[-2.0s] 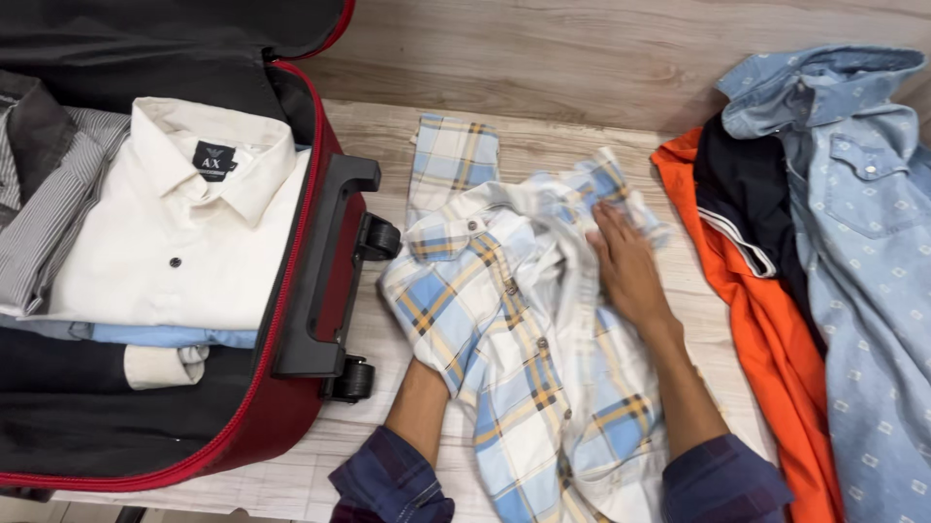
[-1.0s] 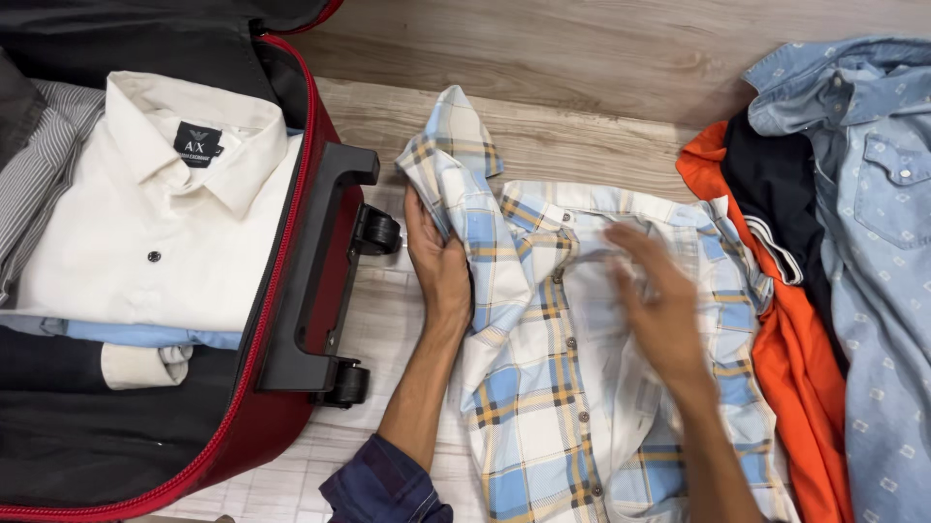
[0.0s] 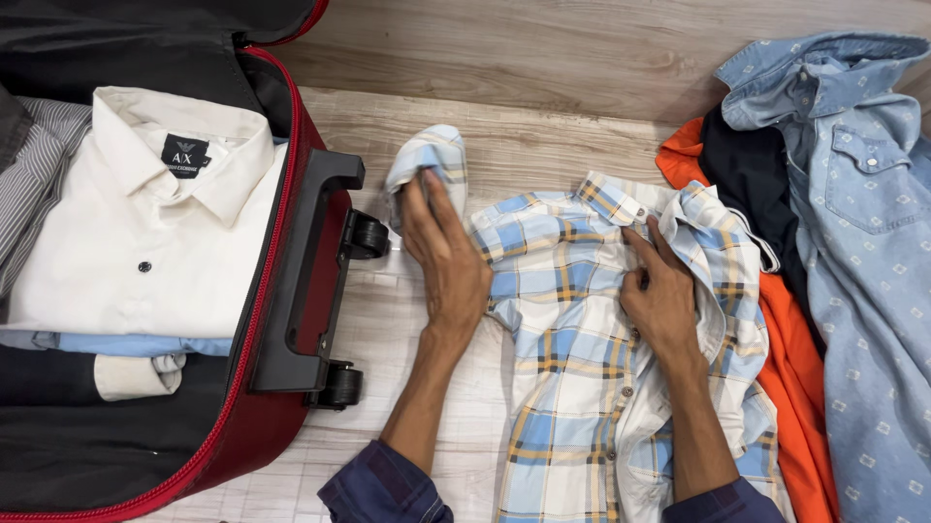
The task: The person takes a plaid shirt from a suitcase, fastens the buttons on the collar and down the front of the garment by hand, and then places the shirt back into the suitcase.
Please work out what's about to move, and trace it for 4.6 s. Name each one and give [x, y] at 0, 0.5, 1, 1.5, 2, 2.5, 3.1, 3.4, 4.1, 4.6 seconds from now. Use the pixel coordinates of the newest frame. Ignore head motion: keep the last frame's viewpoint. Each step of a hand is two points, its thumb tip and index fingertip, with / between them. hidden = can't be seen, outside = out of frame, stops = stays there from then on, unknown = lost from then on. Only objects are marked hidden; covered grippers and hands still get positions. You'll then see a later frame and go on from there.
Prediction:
blue and white plaid shirt: [618, 352] [609, 349] [612, 347] [597, 366] [592, 354] [631, 336] [640, 334] [603, 351] [617, 351] [619, 352]
left hand: [456, 234]/[429, 176] [528, 252]/[527, 211] [546, 265]/[528, 220] [517, 243]/[503, 209] [442, 218]/[408, 184] [517, 238]/[510, 197] [480, 213]/[477, 200] [481, 235]/[488, 213] [494, 264]/[530, 214] [479, 259]/[484, 206]
right hand: [635, 276]/[627, 231] [612, 251]/[606, 229] [647, 238]/[649, 218] [566, 275]/[558, 244] [581, 267]/[583, 240] [523, 298]/[527, 257] [565, 334]/[542, 321] [595, 273]/[565, 255] [700, 240]/[613, 228] [601, 262]/[600, 236]

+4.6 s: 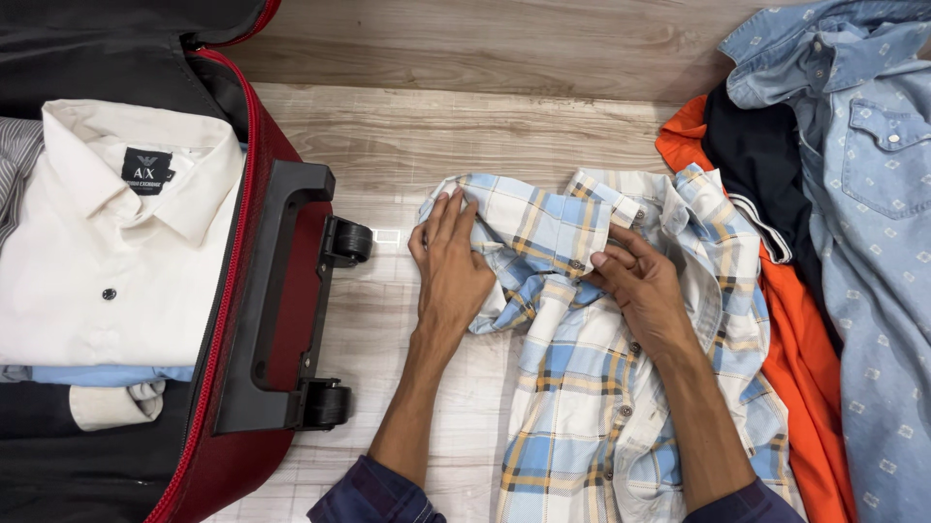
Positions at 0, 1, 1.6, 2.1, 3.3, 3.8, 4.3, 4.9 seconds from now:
blue and white plaid shirt: [618, 352] [609, 361] [606, 362] [605, 364] [605, 355] [603, 363] [600, 360] [592, 370]
left hand: [470, 256]/[472, 200] [553, 258]/[547, 246] [544, 260]/[546, 244] [542, 258]/[549, 251] [585, 293]/[582, 280] [557, 257]/[538, 225] [563, 266]/[557, 230] [528, 265]/[520, 248]
right hand: [598, 257]/[597, 227] [585, 256]/[592, 244] [590, 265]/[593, 255] [564, 290]/[560, 278] [600, 252]/[602, 234] [589, 255]/[578, 252] [586, 269]/[598, 244] [570, 283]/[578, 269]

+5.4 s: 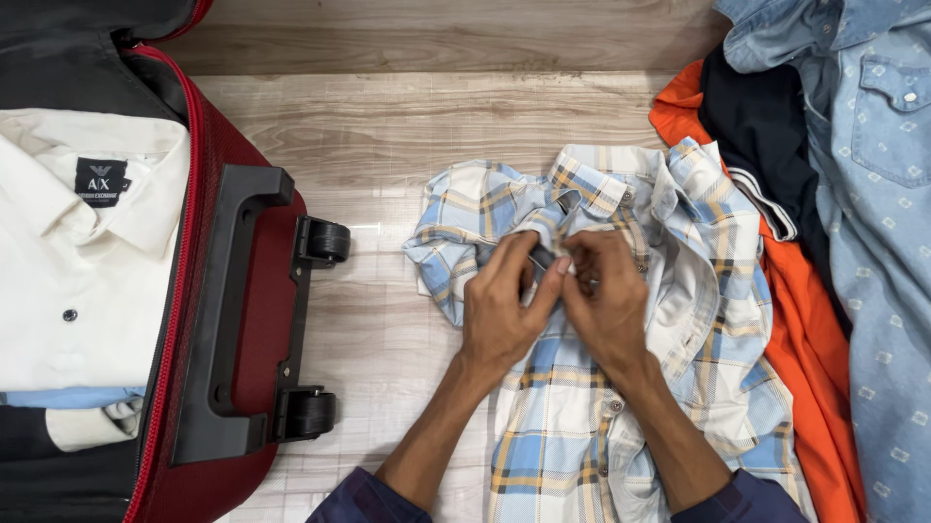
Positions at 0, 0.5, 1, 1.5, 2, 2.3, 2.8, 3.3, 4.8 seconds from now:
left hand: [560, 265]/[541, 240] [544, 259]/[531, 218] [553, 263]/[548, 230] [546, 254]/[547, 234] [548, 258]/[543, 245] [551, 255]/[549, 249] [519, 242]/[528, 226] [488, 256]/[501, 193] [538, 264]/[549, 256]
right hand: [564, 267]/[574, 242] [566, 252]/[566, 229] [564, 253]/[573, 244] [557, 255]/[566, 246] [560, 258]/[568, 248] [561, 256]/[570, 249] [584, 242]/[583, 200] [596, 248]/[584, 218] [667, 245]/[666, 223]

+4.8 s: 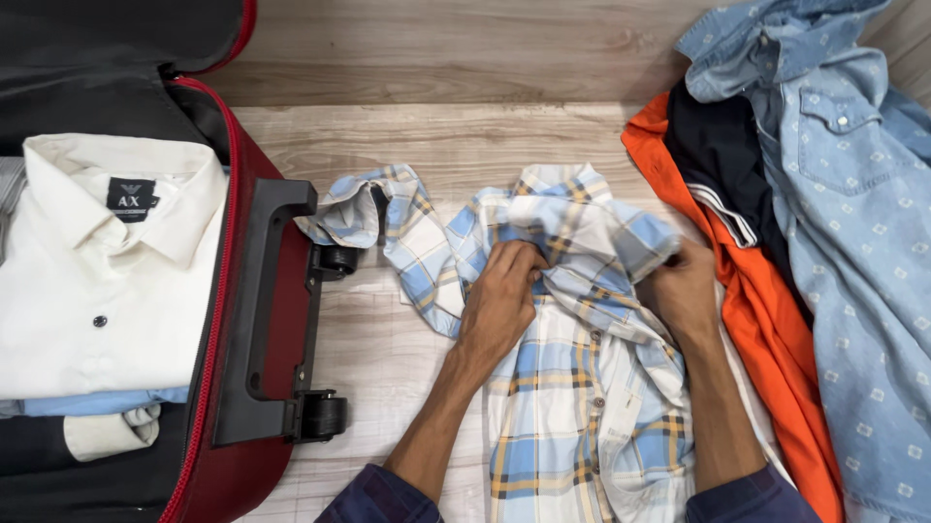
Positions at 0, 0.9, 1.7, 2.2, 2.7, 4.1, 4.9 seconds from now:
left hand: [531, 273]/[540, 265] [550, 297]/[531, 247] [549, 301]/[549, 287] [543, 279]/[541, 255] [446, 223]/[443, 203] [524, 268]/[522, 249] [531, 265]/[535, 245]
right hand: [646, 255]/[644, 235] [660, 234]/[651, 216] [581, 270]/[577, 251] [592, 257]/[586, 240] [686, 250]/[664, 239] [561, 265]/[559, 243] [560, 262]/[565, 246]

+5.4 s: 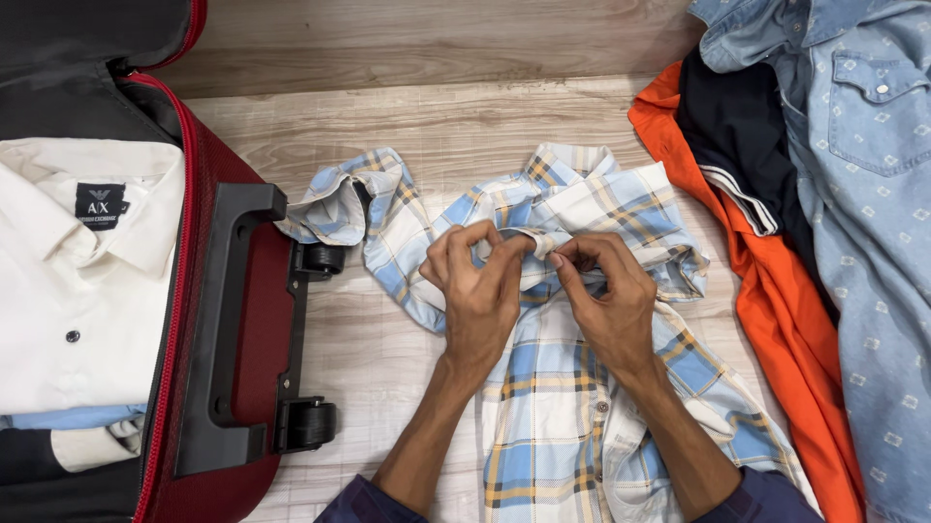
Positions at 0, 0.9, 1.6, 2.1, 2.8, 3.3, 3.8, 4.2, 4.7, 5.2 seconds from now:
blue and white plaid shirt: [579, 352] [578, 352] [579, 352] [588, 346] [579, 354] [596, 348] [598, 350] [602, 348] [606, 340] [600, 325]
left hand: [520, 258]/[527, 246] [549, 266]/[540, 261] [529, 259]/[531, 239] [513, 258]/[526, 227] [535, 277]/[541, 264] [472, 232]/[468, 237] [489, 232]/[481, 235] [471, 227]/[471, 205] [496, 236]/[494, 233] [488, 260]/[477, 243]
right hand: [556, 259]/[564, 249] [560, 256]/[569, 249] [549, 261]/[563, 217] [620, 233]/[607, 221] [576, 254]/[586, 205] [609, 222]/[622, 183] [578, 254]/[593, 209] [608, 248]/[600, 218] [756, 222]/[821, 187] [599, 247]/[606, 205]

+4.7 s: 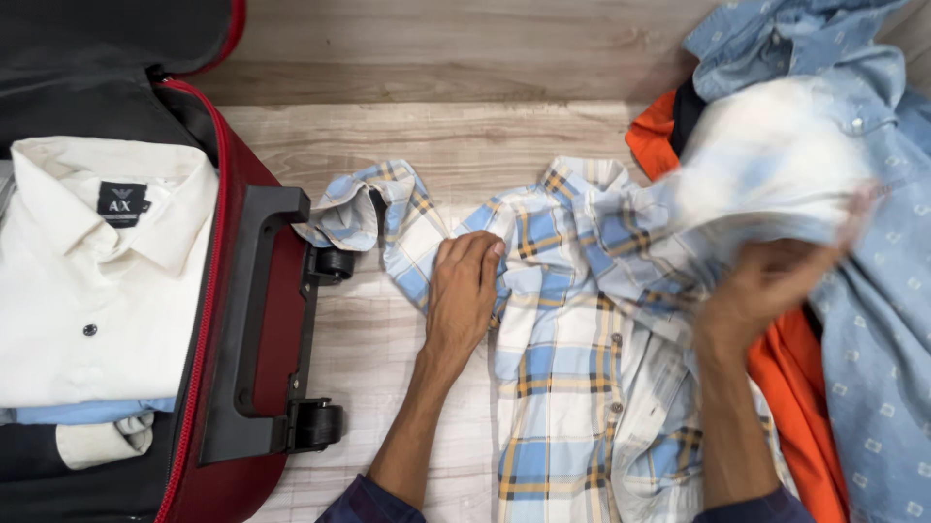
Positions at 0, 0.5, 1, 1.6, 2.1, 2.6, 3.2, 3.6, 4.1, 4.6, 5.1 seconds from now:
blue and white plaid shirt: [604, 346] [597, 333] [576, 337] [581, 338] [580, 324] [584, 309] [576, 326] [576, 328] [575, 325] [567, 331] [566, 335]
left hand: [501, 245]/[498, 242] [491, 268]/[480, 251] [462, 263]/[445, 239] [463, 257]/[463, 236] [477, 244]/[476, 212] [527, 175]/[530, 162] [463, 228]/[465, 203] [458, 207]/[467, 190] [480, 207]/[479, 178] [517, 225]/[509, 191] [516, 223]/[510, 219]
right hand: [744, 238]/[802, 208] [597, 258]/[604, 219] [567, 277]/[555, 254] [583, 236]/[609, 186] [616, 207]/[612, 228] [637, 195]/[625, 215] [684, 193]/[658, 223] [679, 196]/[662, 205] [653, 195]/[645, 214] [544, 236]/[541, 205] [531, 249]/[528, 218]

